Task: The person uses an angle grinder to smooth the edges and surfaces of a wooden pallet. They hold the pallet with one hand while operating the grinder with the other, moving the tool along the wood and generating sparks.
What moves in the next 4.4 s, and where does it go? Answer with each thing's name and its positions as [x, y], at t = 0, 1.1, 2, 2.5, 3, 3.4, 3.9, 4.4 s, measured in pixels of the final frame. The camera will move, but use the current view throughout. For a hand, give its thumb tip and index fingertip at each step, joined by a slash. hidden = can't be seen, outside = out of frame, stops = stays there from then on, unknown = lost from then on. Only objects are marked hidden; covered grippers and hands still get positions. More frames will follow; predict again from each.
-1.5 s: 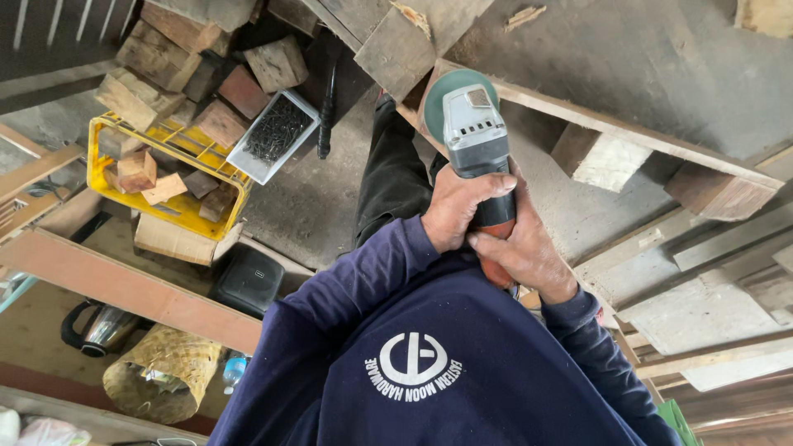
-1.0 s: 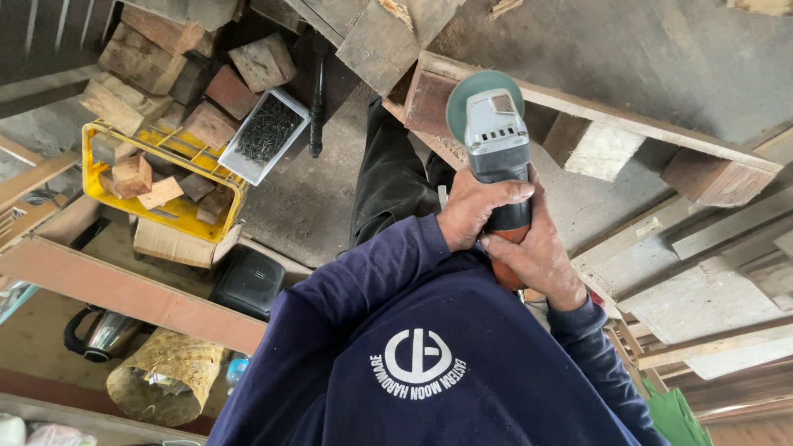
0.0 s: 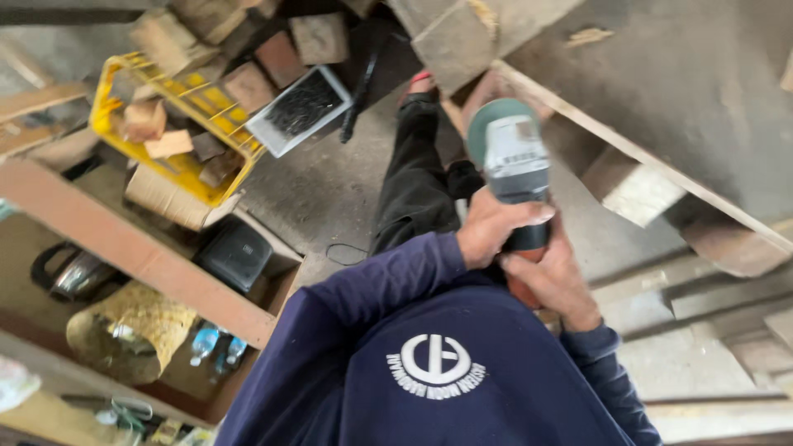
angle grinder with green disc: [518, 186] [519, 180] [588, 139] [568, 114] [598, 151] [583, 193] [527, 181] [521, 202]
left hand: [545, 203]/[546, 187] [547, 204]/[547, 179] [606, 172]/[612, 149] [594, 140]/[598, 113] [625, 181]/[625, 150] [606, 227]/[605, 208] [553, 218]/[553, 202] [551, 218]/[550, 199]
right hand: [504, 252]/[535, 185] [519, 253]/[537, 188] [564, 222]/[610, 150] [562, 193]/[600, 102] [579, 224]/[634, 150] [558, 264]/[592, 210] [511, 259]/[540, 208] [507, 261]/[537, 206]

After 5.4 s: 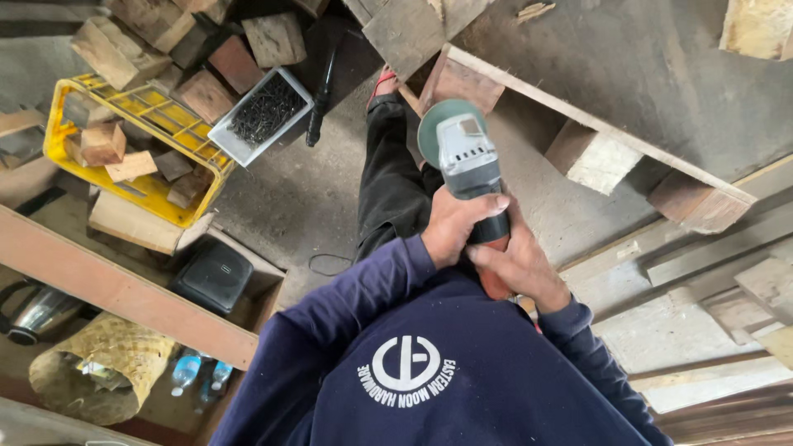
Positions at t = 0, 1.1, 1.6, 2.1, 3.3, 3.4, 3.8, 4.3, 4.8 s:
angle grinder with green disc: [473, 183] [470, 196] [483, 190] [469, 184] [508, 186] [512, 177] [507, 157] [500, 183] [490, 200]
left hand: [501, 193]/[499, 178] [494, 205]/[494, 190] [509, 213]/[509, 193] [488, 207]/[491, 186] [536, 208]/[534, 193] [535, 209]/[535, 196] [532, 186]/[531, 170] [525, 206]/[524, 188] [511, 223]/[511, 201]
right hand: [471, 246]/[489, 180] [472, 256]/[485, 191] [488, 260]/[508, 194] [473, 253]/[491, 181] [503, 252]/[523, 199] [505, 252]/[522, 203] [500, 238]/[517, 178] [495, 253]/[520, 187] [484, 266]/[517, 198]

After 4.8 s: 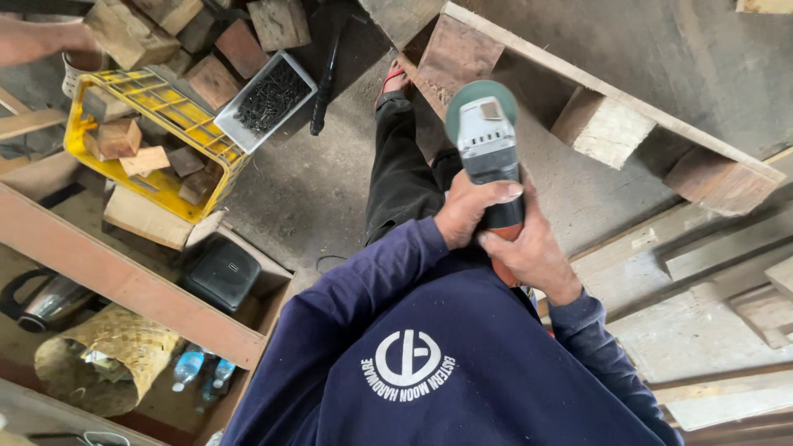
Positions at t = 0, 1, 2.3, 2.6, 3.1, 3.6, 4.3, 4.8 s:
angle grinder with green disc: [489, 165] [499, 182] [675, 210] [734, 237] [739, 239] [760, 244] [758, 246] [737, 256]
left hand: [511, 187]/[513, 167] [521, 202]/[519, 185] [687, 235]/[679, 221] [747, 269]/[737, 253] [755, 272]/[739, 257] [789, 279]/[774, 261] [777, 288]/[760, 272] [765, 282]/[755, 272]
right hand: [483, 235]/[519, 163] [495, 249]/[532, 176] [652, 269]/[705, 216] [699, 293]/[754, 251] [719, 297]/[748, 251] [724, 297]/[745, 259] [716, 311]/[743, 273] [713, 302]/[743, 262]

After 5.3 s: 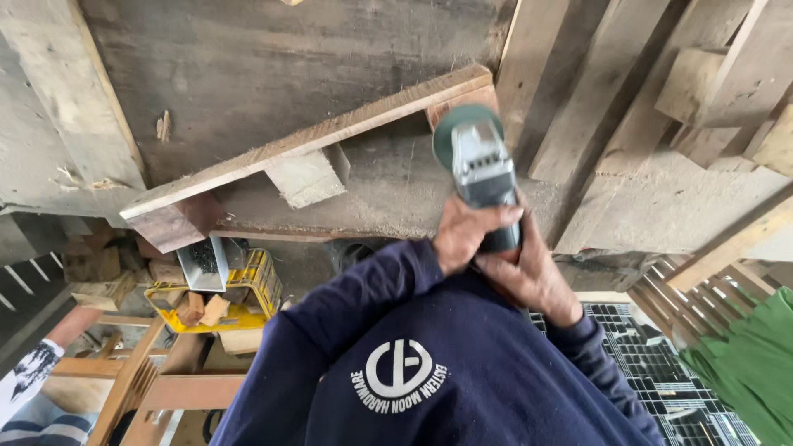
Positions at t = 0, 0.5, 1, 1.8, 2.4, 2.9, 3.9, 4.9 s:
angle grinder with green disc: [487, 190] [475, 178] [475, 196] [501, 194] [509, 199] [511, 182] [509, 153] [475, 201]
left hand: [515, 212]/[513, 200] [505, 208]/[503, 195] [505, 215]/[500, 198] [531, 221]/[526, 209] [538, 222]/[535, 212] [543, 206]/[537, 192] [538, 193]/[533, 176] [502, 234]/[502, 221]
right hand: [481, 258]/[512, 185] [471, 256]/[499, 177] [473, 263]/[501, 183] [493, 268]/[518, 199] [498, 267]/[528, 203] [504, 255]/[533, 181] [499, 237]/[532, 166] [469, 279]/[500, 205]

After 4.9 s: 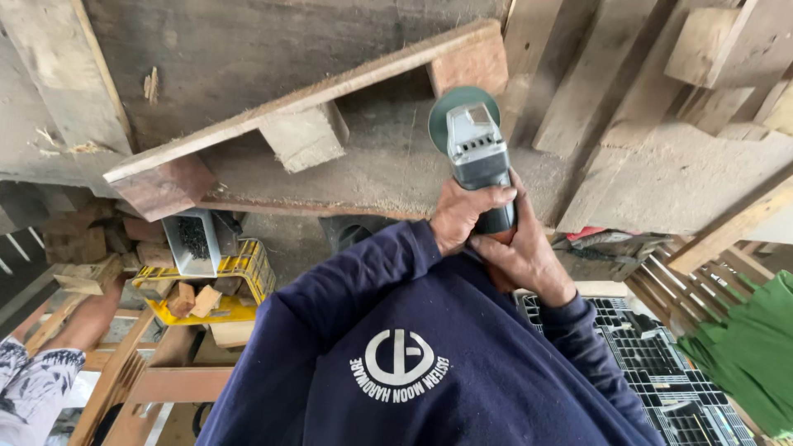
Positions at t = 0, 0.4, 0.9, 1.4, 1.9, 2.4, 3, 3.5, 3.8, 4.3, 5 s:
angle grinder with green disc: [481, 171] [486, 185] [502, 173] [502, 172] [501, 193] [488, 179] [500, 150] [521, 230] [522, 235] [459, 237] [460, 244]
wooden pallet plank with three blocks: [299, 120] [299, 120] [299, 120] [299, 120] [299, 120] [299, 120] [299, 120] [299, 120] [299, 120] [263, 85] [264, 141]
left hand: [509, 205]/[508, 193] [512, 206]/[508, 188] [529, 197]/[524, 178] [527, 200]/[522, 188] [528, 216]/[523, 203] [512, 201]/[512, 188] [523, 179]/[522, 166] [531, 264]/[536, 237] [383, 207]/[357, 166] [300, 108]/[254, 32] [273, 178]/[225, 112]
right hand: [474, 251]/[506, 176] [475, 253]/[510, 179] [493, 239]/[524, 168] [490, 242]/[517, 172] [493, 258]/[516, 196] [476, 247]/[520, 176] [486, 227]/[533, 157] [497, 252]/[517, 224] [494, 260]/[514, 229] [429, 262]/[453, 227] [430, 272]/[458, 232]

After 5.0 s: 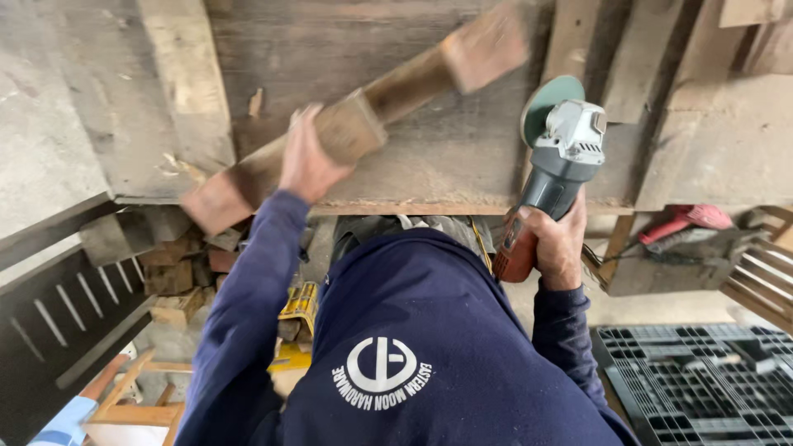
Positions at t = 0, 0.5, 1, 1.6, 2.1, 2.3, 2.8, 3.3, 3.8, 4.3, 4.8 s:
angle grinder with green disc: [554, 178] [607, 165] [598, 177] [644, 173] [620, 293] [569, 349] [500, 307] [499, 312] [497, 295] [501, 292] [493, 286]
wooden pallet plank with three blocks: [349, 128] [373, 127] [377, 62] [366, 58] [425, 126] [412, 144] [430, 164] [437, 175] stops
left hand: [357, 163]/[319, 103] [375, 157]/[361, 95] [325, 75]/[365, 9] [488, 136]/[510, 61] [501, 220]/[543, 172] [465, 246]/[513, 209] [451, 242]/[491, 201] [507, 207]/[487, 205] [501, 205]/[489, 200] stops
right hand: [527, 208]/[547, 173] [581, 197]/[602, 167] [573, 206]/[592, 173] [624, 197]/[622, 177] [605, 302]/[602, 280] [550, 357]/[552, 334] [495, 320]/[495, 302] [497, 328]/[491, 300] [495, 308]/[491, 282] [498, 303]/[497, 276] [488, 300]/[487, 279]

